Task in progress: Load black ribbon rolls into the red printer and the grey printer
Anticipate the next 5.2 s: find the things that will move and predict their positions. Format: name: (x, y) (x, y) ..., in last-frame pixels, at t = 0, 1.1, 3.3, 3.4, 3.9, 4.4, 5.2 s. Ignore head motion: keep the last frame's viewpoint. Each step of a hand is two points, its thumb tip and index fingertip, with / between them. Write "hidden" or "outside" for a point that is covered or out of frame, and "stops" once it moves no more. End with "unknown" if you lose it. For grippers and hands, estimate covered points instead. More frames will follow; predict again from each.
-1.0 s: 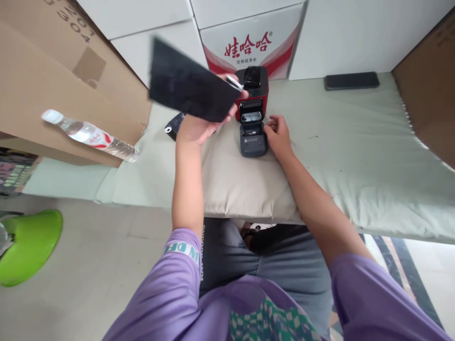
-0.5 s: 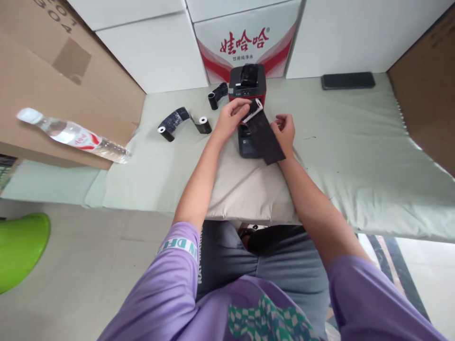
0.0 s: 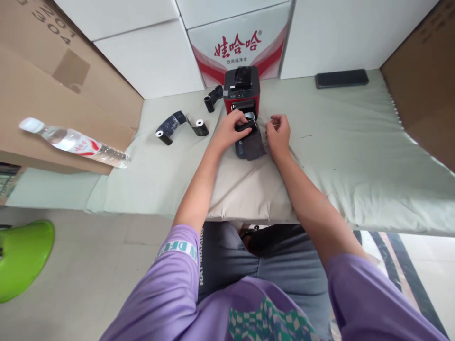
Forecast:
red and black printer: (242, 89) (242, 89) (242, 89) (242, 89) (242, 89) (242, 94) (242, 129)
small grey printer: (247, 144) (247, 144) (270, 110) (277, 102) (269, 103) (278, 103) (278, 103)
black ribbon roll: (247, 131) (247, 133) (285, 97) (291, 89) (286, 85) stops
black ribbon roll: (243, 78) (243, 78) (243, 78) (243, 78) (243, 78) (243, 79) (244, 119)
left hand: (254, 130)/(249, 125) (227, 111)/(230, 98) (231, 113)/(237, 116) (233, 113)/(238, 116) (227, 107)/(227, 107) (238, 120)/(228, 95) (229, 161)/(227, 138)
right hand: (266, 116)/(270, 118) (264, 117)/(268, 118) (265, 116)/(296, 92) (271, 105)/(301, 87) (272, 89)/(291, 73) (235, 111)/(256, 87) (238, 155)/(259, 133)

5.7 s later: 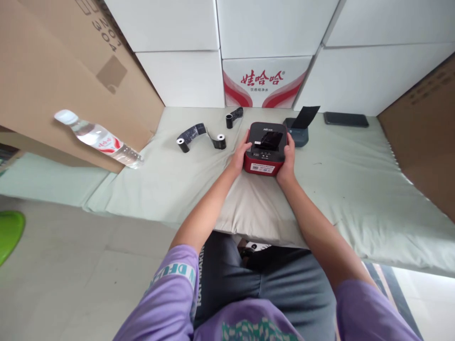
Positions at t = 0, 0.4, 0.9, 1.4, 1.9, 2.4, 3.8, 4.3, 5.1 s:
black ribbon roll: (270, 140) (269, 138) (268, 138) (267, 138) (267, 138) (266, 136) (193, 114) (195, 114) (203, 120)
left hand: (251, 140)/(254, 128) (248, 145)/(249, 126) (247, 144)/(250, 127) (246, 147)/(249, 127) (248, 144)/(251, 131) (255, 141)/(262, 140) (198, 116)/(192, 117) (194, 116)/(194, 120) (200, 125)/(198, 120)

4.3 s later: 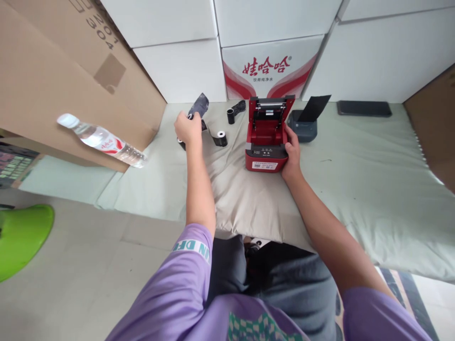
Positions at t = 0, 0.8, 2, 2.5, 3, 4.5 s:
black ribbon roll: (194, 113) (203, 119) (207, 134) stops
black ribbon roll: (221, 138) (221, 138) (221, 138) (222, 137) (234, 67) (279, 121)
left hand: (194, 115)/(194, 119) (201, 123)/(199, 118) (203, 119)/(200, 116) (227, 135)/(226, 131) (222, 88)/(233, 66) (267, 132)/(270, 130)

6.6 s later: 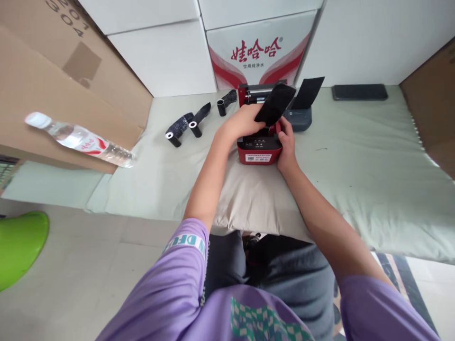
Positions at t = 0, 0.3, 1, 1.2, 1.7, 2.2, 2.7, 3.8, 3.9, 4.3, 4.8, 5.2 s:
black ribbon roll: (269, 113) (261, 116) (258, 122) (256, 135) (257, 128) (257, 135) (255, 135) (258, 125) (261, 126) (262, 125) stops
left hand: (261, 127)/(268, 120) (264, 108)/(260, 116) (256, 111)/(256, 110) (261, 124)/(260, 127) (257, 134)/(256, 134) (268, 111)/(259, 125) (262, 124)/(267, 82) (254, 125)/(256, 130) (258, 125)/(260, 129) (258, 128)/(260, 130) (257, 134)/(264, 131) (262, 135)/(267, 128)
right hand: (280, 134)/(276, 115) (279, 134)/(276, 115) (278, 134)/(277, 115) (278, 134)/(276, 115) (278, 134)/(277, 115) (278, 134)/(276, 115) (277, 134)/(277, 115) (278, 134)/(279, 113) (279, 134)/(279, 114) (279, 133)/(278, 115) (279, 131)/(278, 118) (276, 125)/(278, 120)

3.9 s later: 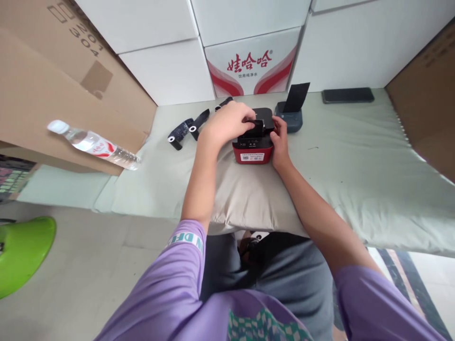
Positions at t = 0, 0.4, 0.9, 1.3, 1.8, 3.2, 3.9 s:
red and black printer: (254, 140) (254, 141) (254, 141) (255, 144) (254, 138) (254, 106) (252, 102)
small grey printer: (290, 117) (290, 117) (290, 117) (290, 117) (290, 117) (282, 118) (274, 133)
black ribbon roll: (296, 98) (296, 98) (296, 98) (296, 98) (296, 98) (296, 93) (276, 114)
black ribbon roll: (255, 128) (255, 127) (255, 128) (258, 128) (253, 127) (252, 92) (252, 91)
left hand: (251, 127)/(253, 130) (251, 129)/(253, 132) (250, 134)/(257, 132) (255, 136)/(260, 130) (253, 124)/(249, 109) (247, 125)/(233, 112) (243, 128)/(248, 131)
right hand: (270, 134)/(271, 117) (270, 134)/(270, 118) (270, 131)/(270, 121) (268, 126)/(271, 122) (269, 133)/(270, 115) (286, 106)/(290, 103) (258, 148)/(292, 117)

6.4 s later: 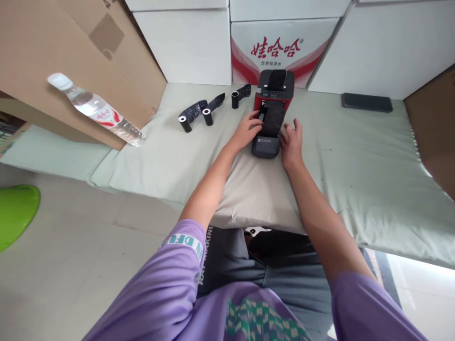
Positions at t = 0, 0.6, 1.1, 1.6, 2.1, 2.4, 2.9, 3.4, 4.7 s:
black ribbon roll: (272, 123) (270, 126) (268, 139) (268, 135) (267, 138) stops
right hand: (288, 125)/(292, 116) (287, 123)/(275, 128) (296, 121)/(275, 139) (293, 122)/(279, 125) (291, 123)/(289, 118) (288, 124)/(287, 119) (271, 132)/(283, 119) (270, 134)/(281, 120) (270, 133)/(279, 119)

